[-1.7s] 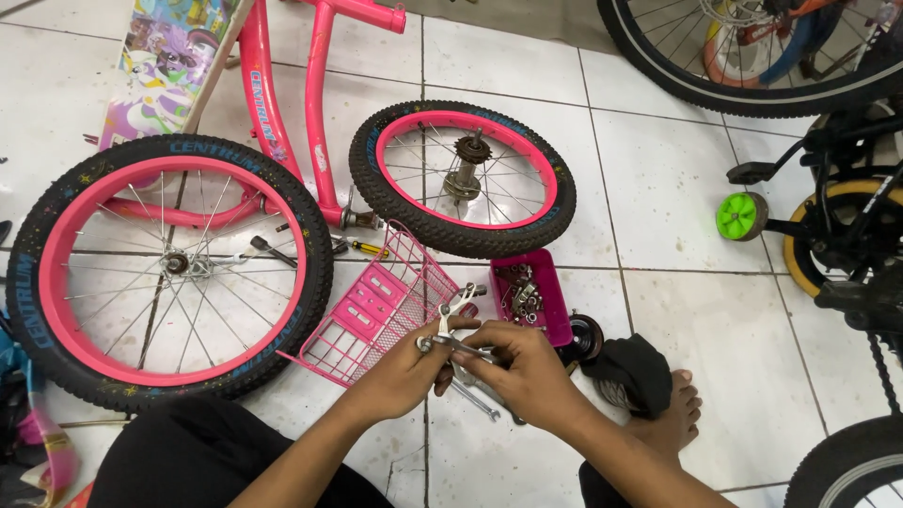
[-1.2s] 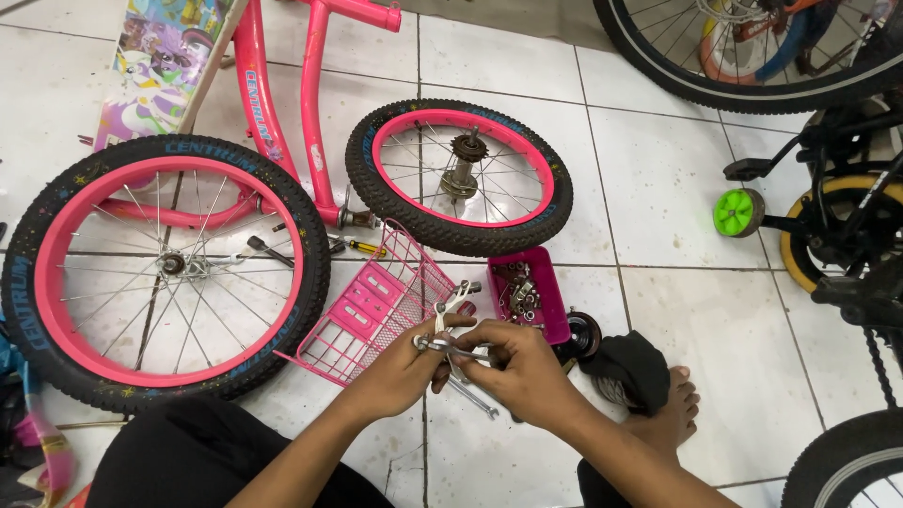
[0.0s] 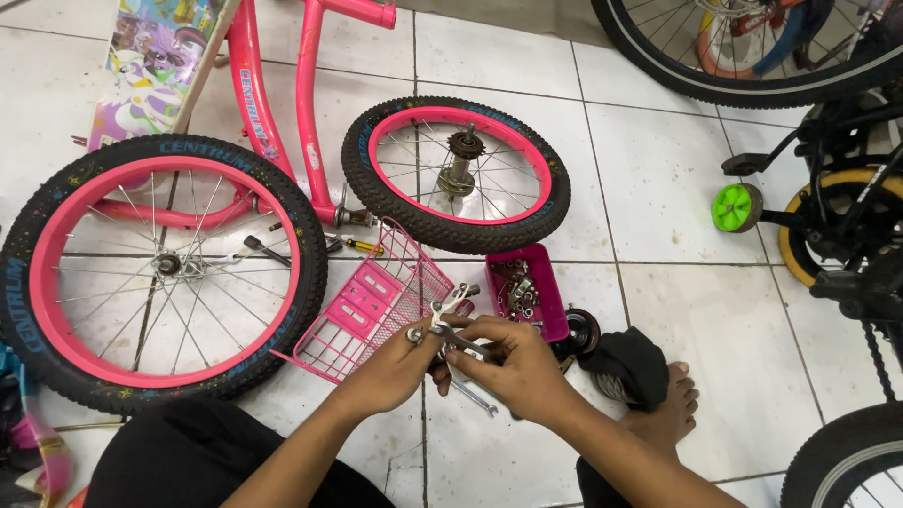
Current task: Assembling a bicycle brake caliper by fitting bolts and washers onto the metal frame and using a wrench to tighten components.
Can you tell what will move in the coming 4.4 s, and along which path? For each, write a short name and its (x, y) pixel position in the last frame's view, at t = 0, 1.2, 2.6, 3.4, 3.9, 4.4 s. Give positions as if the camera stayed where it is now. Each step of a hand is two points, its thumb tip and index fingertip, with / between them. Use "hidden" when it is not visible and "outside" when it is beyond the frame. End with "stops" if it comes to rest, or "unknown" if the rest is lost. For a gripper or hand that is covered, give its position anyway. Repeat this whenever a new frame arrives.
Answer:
white brake caliper: (440, 325) (445, 329) (453, 342) (449, 340) (452, 345) (398, 325)
small silver wrench: (463, 344) (462, 349) (466, 371) (465, 359) (471, 355) (506, 319)
left hand: (443, 325)/(475, 323) (449, 332)/(480, 327) (455, 341)/(443, 371) (444, 326)/(482, 338) (450, 335)/(471, 364) (392, 306)/(434, 309)
right hand: (449, 356)/(444, 347) (455, 362)/(450, 354) (455, 387)/(452, 366) (455, 367)/(452, 356) (467, 365)/(451, 347) (494, 343)/(493, 345)

